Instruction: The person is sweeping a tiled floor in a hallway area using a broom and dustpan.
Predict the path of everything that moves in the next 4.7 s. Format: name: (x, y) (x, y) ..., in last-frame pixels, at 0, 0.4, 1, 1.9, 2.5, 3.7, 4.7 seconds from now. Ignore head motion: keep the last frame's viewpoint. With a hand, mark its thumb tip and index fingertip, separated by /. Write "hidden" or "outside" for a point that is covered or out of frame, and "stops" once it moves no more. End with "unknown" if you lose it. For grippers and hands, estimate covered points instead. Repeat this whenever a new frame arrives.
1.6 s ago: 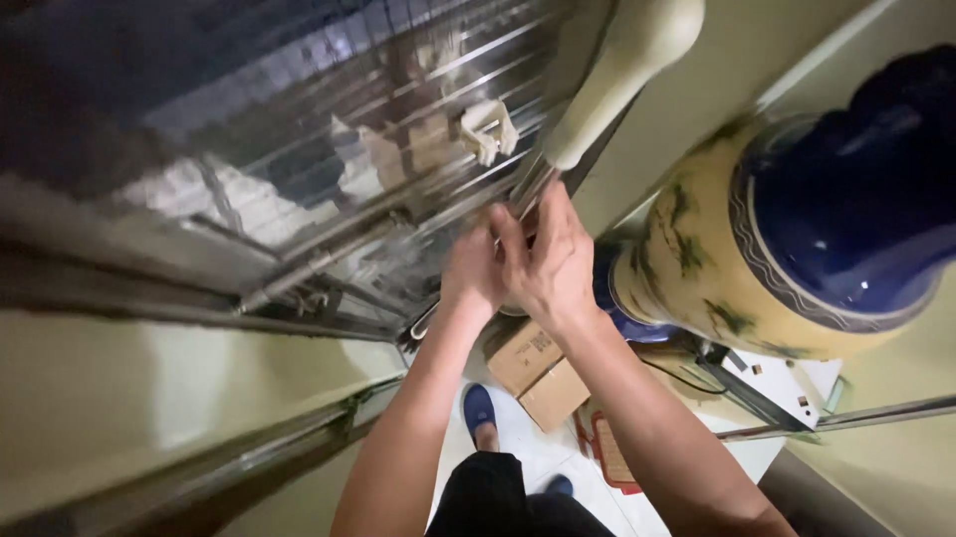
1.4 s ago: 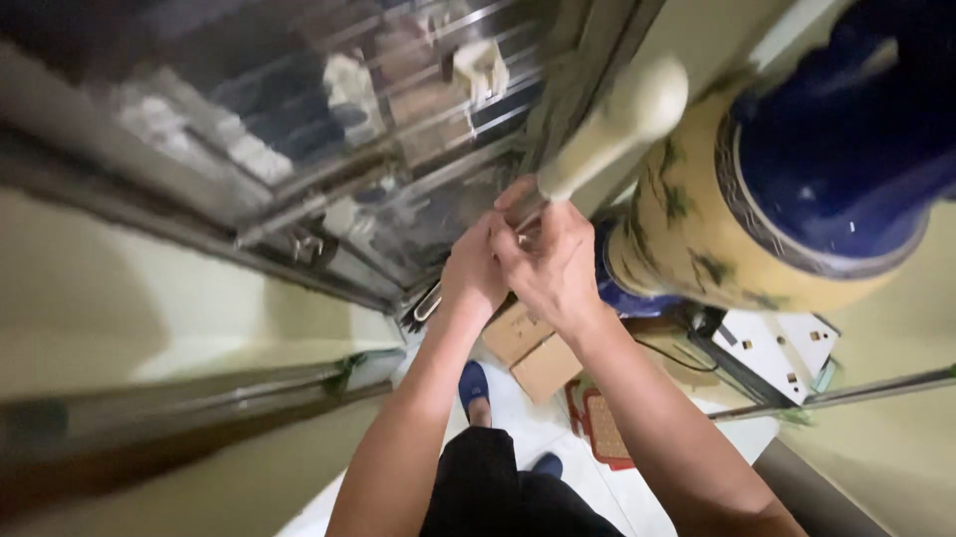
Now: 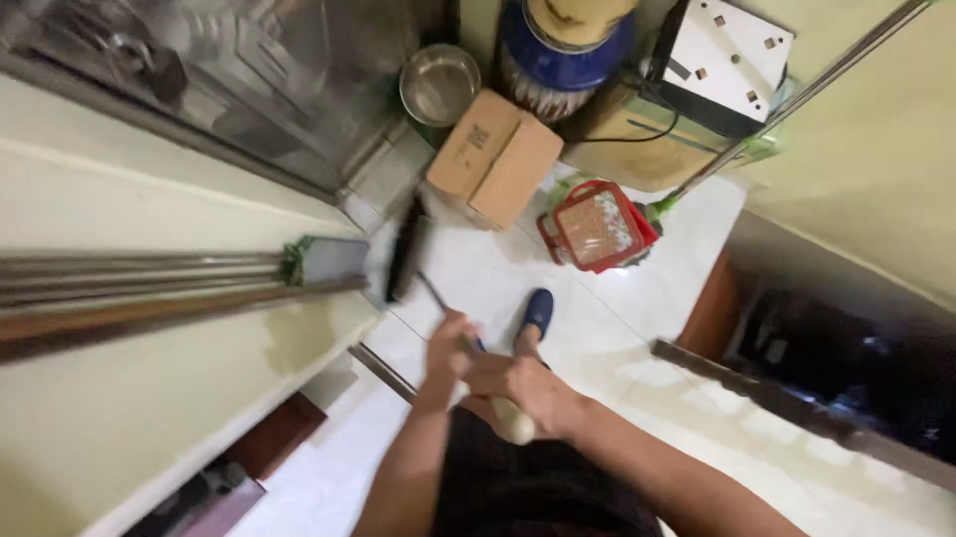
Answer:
broom with metal shaft and cream grip: (456, 325) (487, 333) (665, 351) (738, 384) (726, 399) (713, 416) outside
left hand: (476, 317)/(467, 319) (508, 328)/(500, 333) (647, 340)/(631, 348) (695, 353)/(682, 359) (702, 381)/(685, 386) (680, 383)/(669, 385) outside
right hand: (476, 408)/(478, 402) (517, 424)/(531, 425) (729, 417)/(737, 414) (820, 442)/(817, 433) (812, 443)/(807, 429) (805, 471)/(803, 466) outside

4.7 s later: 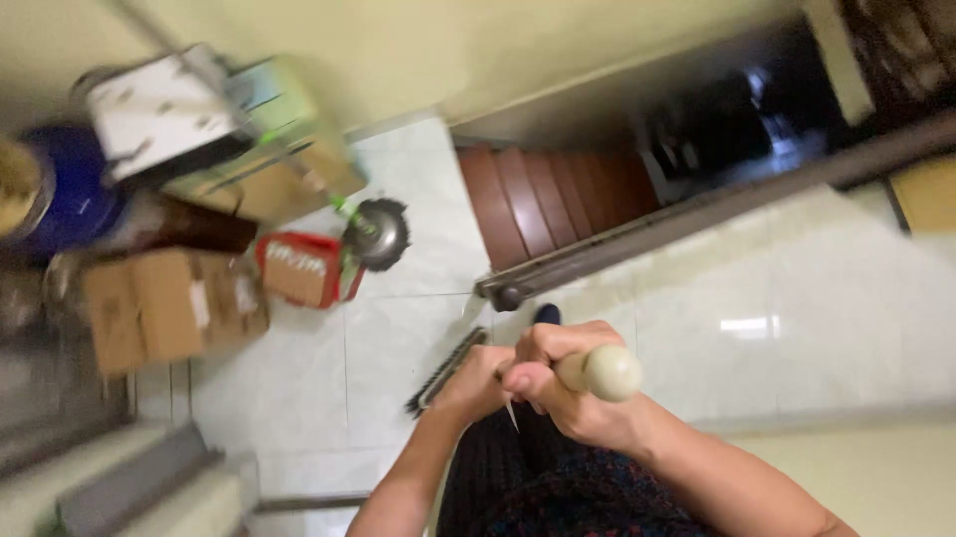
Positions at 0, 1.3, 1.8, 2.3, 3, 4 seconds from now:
broom with metal shaft and cream grip: (500, 373) outside outside outside outside outside
left hand: (530, 376)/(523, 380) (925, 316)/(909, 307) (904, 370)/(912, 373) (942, 274)/(924, 286) outside outside
right hand: (503, 371)/(536, 390) outside outside outside outside outside

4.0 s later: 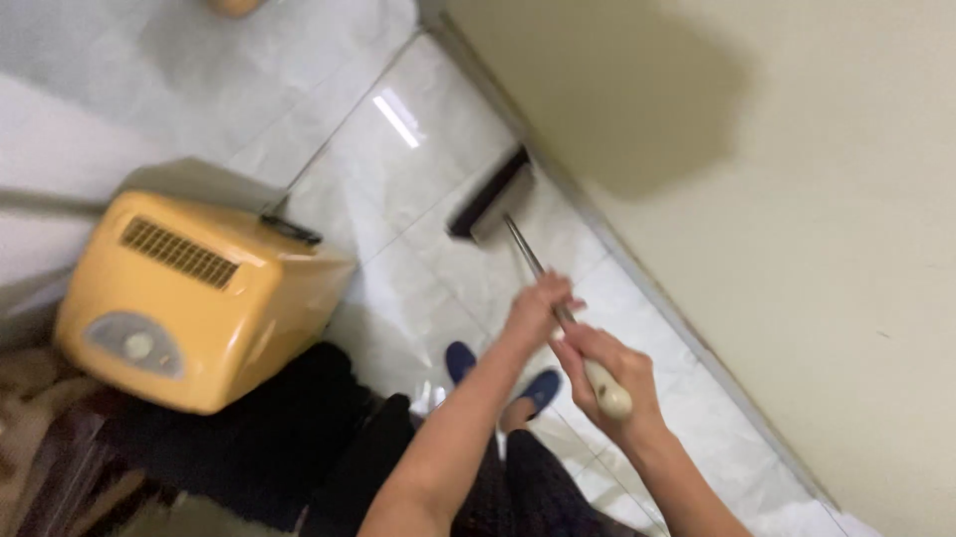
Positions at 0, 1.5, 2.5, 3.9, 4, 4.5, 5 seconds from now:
broom with metal shaft and cream grip: (547, 286) (597, 252) outside (702, 444) (744, 479) (650, 428) (715, 457)
left hand: (566, 294)/(572, 290) (572, 281)/(574, 284) outside (659, 438)/(664, 436) (708, 488)/(699, 487) (624, 419)/(617, 413) (689, 454)/(676, 450)
right hand: (557, 345)/(559, 337) (599, 328)/(613, 318) outside (771, 534)/(771, 530) outside outside (766, 531)/(768, 523)

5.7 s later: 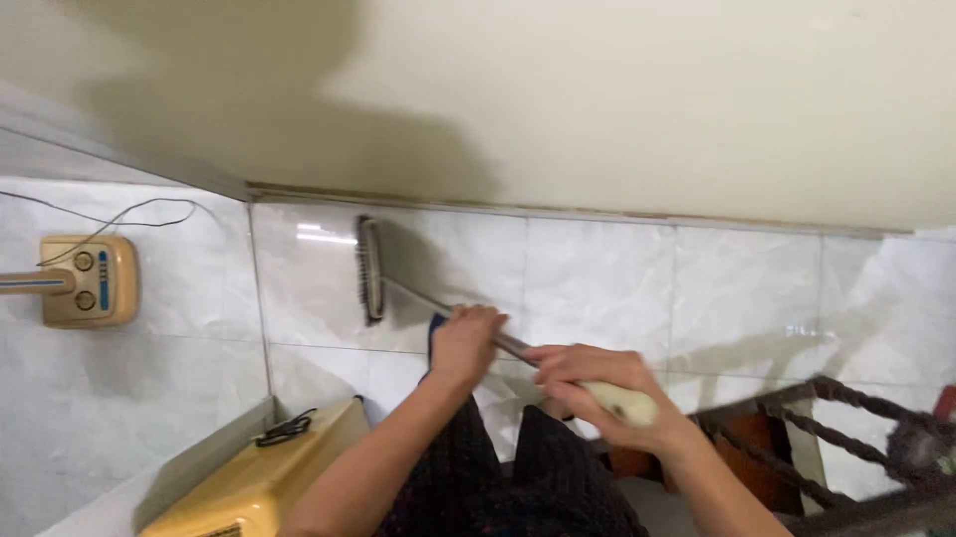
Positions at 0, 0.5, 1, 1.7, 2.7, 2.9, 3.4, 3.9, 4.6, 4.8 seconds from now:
broom with metal shaft and cream grip: (475, 327) (422, 267) (364, 266) (612, 314) (843, 398) (883, 443) (769, 428) (519, 533) (628, 497) outside
left hand: (495, 332)/(500, 320) (443, 275)/(450, 276) (393, 290)/(404, 278) (627, 354)/(631, 360) (784, 418)/(774, 402) (825, 462)/(813, 456) (692, 412)/(698, 396) (472, 483)/(485, 478) (578, 454)/(588, 442) (561, 510)/(566, 501)
right hand: (554, 385)/(544, 380) (447, 288)/(441, 285) (418, 315)/(405, 302) (683, 382)/(671, 383) (890, 465)/(889, 461) outside (808, 470)/(802, 479) outside outside outside

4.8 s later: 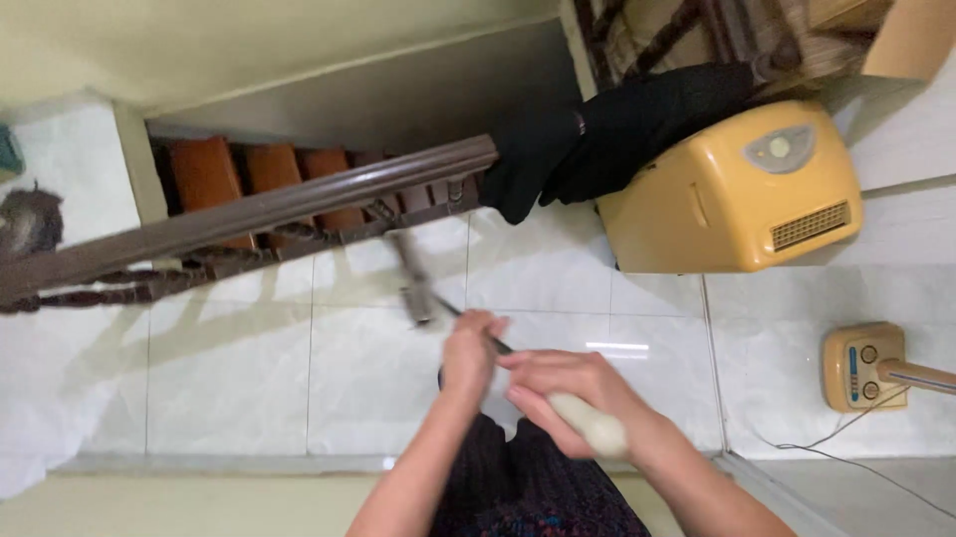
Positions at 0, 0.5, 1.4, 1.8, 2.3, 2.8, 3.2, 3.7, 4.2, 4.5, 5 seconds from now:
broom with metal shaft and cream grip: (478, 331) (529, 297) (744, 209) (747, 201) (745, 211) (723, 226) (721, 224) (698, 239) (690, 245) (683, 257) (668, 298)
yellow dehumidifier with gray dial panel: (735, 191) (735, 191) (741, 199) (742, 192) (718, 211) (709, 237) (713, 254) (727, 260) (708, 287) (686, 324) (660, 373)
left hand: (500, 323)/(494, 327) (539, 297)/(531, 304) (754, 210)/(779, 190) (755, 202)/(779, 180) (760, 213)/(777, 186) (726, 229)/(756, 209) (726, 233)/(760, 212) (721, 239)/(728, 227) (704, 243)/(724, 229) (710, 252)/(711, 243) (694, 295)/(694, 285)
right hand: (520, 394)/(520, 397) (585, 328)/(582, 321) (743, 139)/(758, 114) (736, 140)/(758, 113) (806, 143)/(827, 154) (802, 183)/(824, 203) (791, 192)/(832, 193) (692, 189)/(721, 172) (670, 217)/(692, 194) (656, 248)/(681, 227) (664, 296)/(662, 280)

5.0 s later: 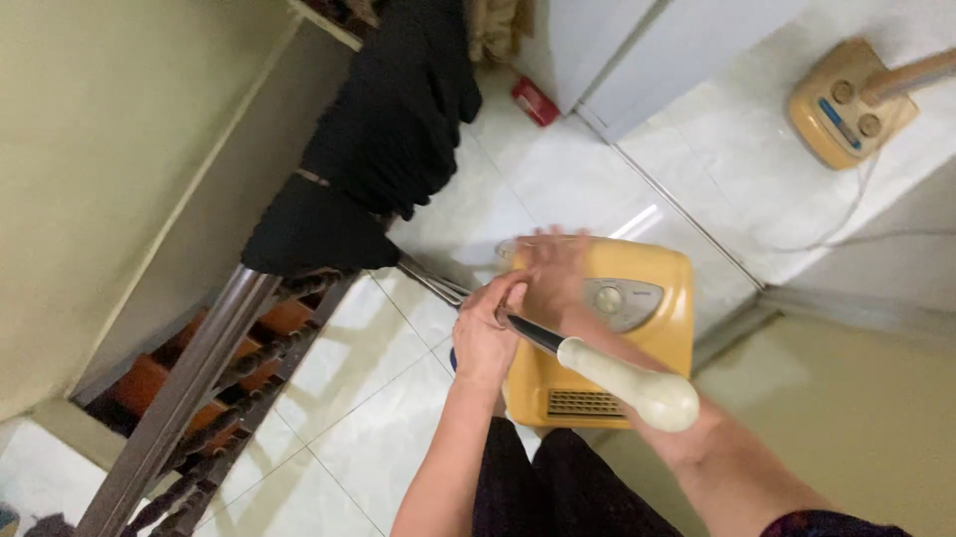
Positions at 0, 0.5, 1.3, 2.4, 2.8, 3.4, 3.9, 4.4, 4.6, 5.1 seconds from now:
broom with metal shaft and cream grip: (500, 316) (524, 335) (558, 398) (517, 439) (565, 421) (562, 187) (568, 172) (616, 165) (603, 202) (754, 166)
yellow dehumidifier with gray dial panel: (597, 328) (584, 351) (609, 388) (629, 463) (611, 456) stops
left hand: (523, 293)/(520, 276) (551, 323)/(552, 305) (591, 404)/(600, 380) (546, 434)/(561, 422) (599, 374)/(607, 358) (578, 232)/(568, 219) (577, 206)/(567, 216) (631, 184)/(616, 183) (608, 215)/(591, 225) (723, 203)/(726, 198)
right hand: (526, 276)/(518, 256) (532, 329)/(524, 335) (536, 364)/(543, 344) (526, 490)/(535, 470) outside (549, 235)/(570, 251) (579, 199)/(589, 195) (665, 218)/(670, 227) (636, 236)/(644, 253) (922, 144)/(890, 161)

